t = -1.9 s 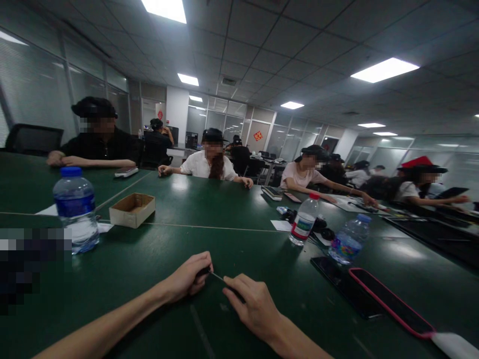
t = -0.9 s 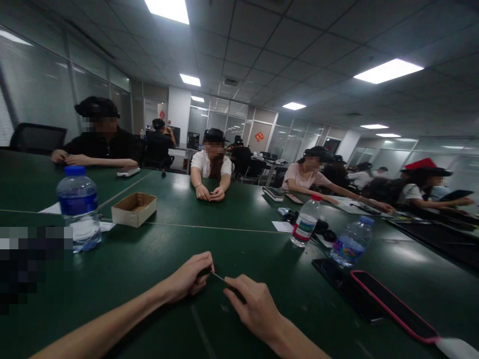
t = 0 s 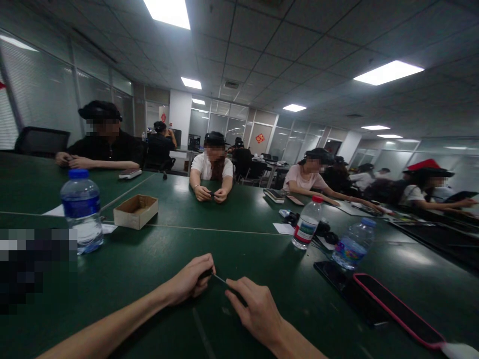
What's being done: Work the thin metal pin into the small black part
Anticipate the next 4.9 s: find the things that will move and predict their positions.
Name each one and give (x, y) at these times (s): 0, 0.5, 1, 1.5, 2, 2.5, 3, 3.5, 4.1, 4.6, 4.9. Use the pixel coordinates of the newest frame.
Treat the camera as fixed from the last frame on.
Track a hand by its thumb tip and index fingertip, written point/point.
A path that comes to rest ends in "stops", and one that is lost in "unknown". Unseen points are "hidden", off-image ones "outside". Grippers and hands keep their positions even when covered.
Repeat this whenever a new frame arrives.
left hand: (215, 257)/(214, 269) (214, 258)/(214, 270) (215, 262)/(214, 274) (217, 267)/(213, 278) (212, 256)/(212, 268) (214, 259)/(213, 271) (213, 258)/(212, 269) (213, 257)/(213, 270) (217, 266)/(214, 279) (213, 257)/(213, 268) (214, 255)/(213, 267)
right hand: (230, 292)/(224, 283) (230, 292)/(223, 283) (229, 295)/(223, 285) (227, 300)/(220, 289) (231, 289)/(224, 279) (230, 294)/(223, 282) (228, 294)/(222, 283) (229, 292)/(223, 282) (226, 302)/(219, 289) (229, 290)/(223, 281) (230, 290)/(223, 281)

